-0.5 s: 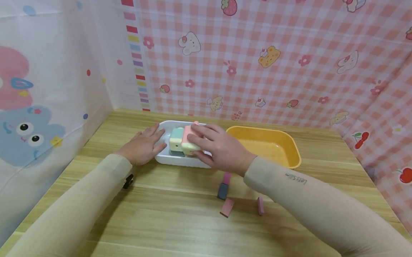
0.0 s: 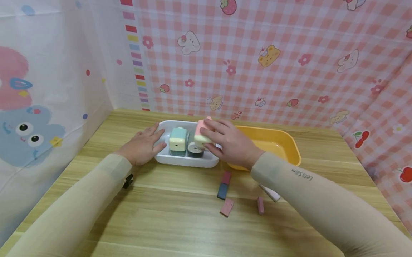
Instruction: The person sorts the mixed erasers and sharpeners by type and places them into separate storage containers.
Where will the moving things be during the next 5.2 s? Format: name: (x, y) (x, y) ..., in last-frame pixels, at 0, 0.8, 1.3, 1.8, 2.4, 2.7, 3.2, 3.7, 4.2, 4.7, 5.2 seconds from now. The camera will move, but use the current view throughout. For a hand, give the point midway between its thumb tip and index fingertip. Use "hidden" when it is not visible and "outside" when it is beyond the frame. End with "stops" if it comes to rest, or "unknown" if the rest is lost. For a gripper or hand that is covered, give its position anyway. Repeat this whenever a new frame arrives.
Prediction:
pink and cream pencil sharpener: (203, 132) (210, 137) (210, 140) (210, 143) stops
right hand: (201, 138) (207, 140) (207, 143) (208, 146) (208, 148) (209, 148) (209, 147) (212, 143) (230, 142) (246, 147) (263, 152)

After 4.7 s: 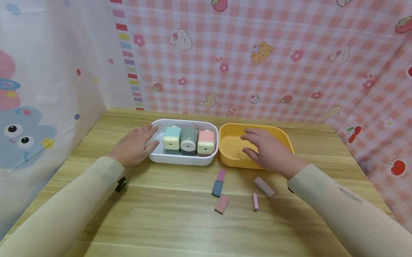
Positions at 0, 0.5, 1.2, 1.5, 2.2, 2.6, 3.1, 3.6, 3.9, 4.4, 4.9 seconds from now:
right hand: (240, 145) (256, 150) (274, 147) (275, 150) (271, 150) unknown

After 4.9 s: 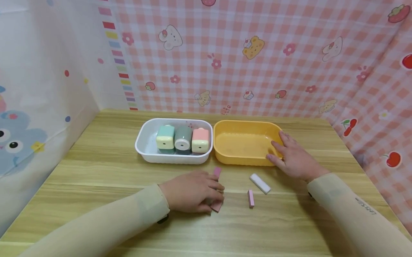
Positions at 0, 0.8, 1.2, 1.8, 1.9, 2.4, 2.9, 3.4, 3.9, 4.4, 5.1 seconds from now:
salmon pink eraser: (218, 205) (218, 205) (219, 205) (225, 174) (227, 166) (227, 146) (229, 138) (231, 137) (234, 137) stops
left hand: (216, 203) (216, 206) (217, 206) (222, 180) (222, 174) (223, 156) (226, 148) (229, 145) (232, 143) stops

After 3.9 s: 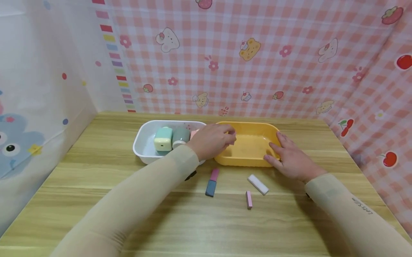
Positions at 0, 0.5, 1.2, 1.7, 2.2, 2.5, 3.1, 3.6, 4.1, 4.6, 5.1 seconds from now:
salmon pink eraser: (232, 138) (233, 139) (233, 139) (232, 139) (228, 140) (225, 141) (221, 142) stops
left hand: (230, 145) (232, 144) (232, 144) (232, 144) (231, 142) (232, 143) (252, 176) (250, 205) (247, 205) (243, 203) (241, 202)

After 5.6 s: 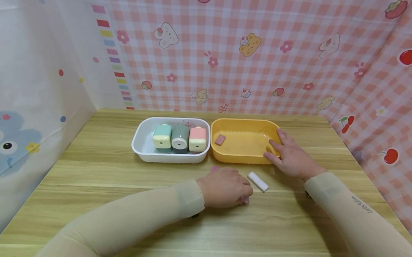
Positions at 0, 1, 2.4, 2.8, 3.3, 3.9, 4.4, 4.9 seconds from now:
thin light pink eraser: (247, 199) (247, 165) (236, 140) (233, 138) (232, 138) (232, 138) (231, 139) hidden
left hand: (243, 196) (243, 167) (234, 145) (231, 142) stops

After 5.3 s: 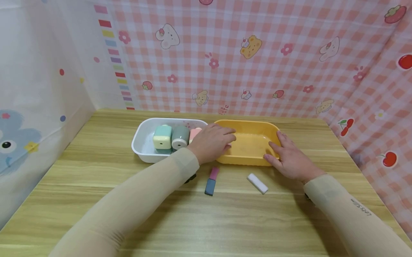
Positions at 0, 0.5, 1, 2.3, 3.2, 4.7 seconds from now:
dark blue eraser: (210, 187) (210, 187) (210, 187) (210, 188) (209, 191) (216, 169)
left hand: (231, 144) (232, 153) (219, 174) (208, 195) (207, 193) (214, 174)

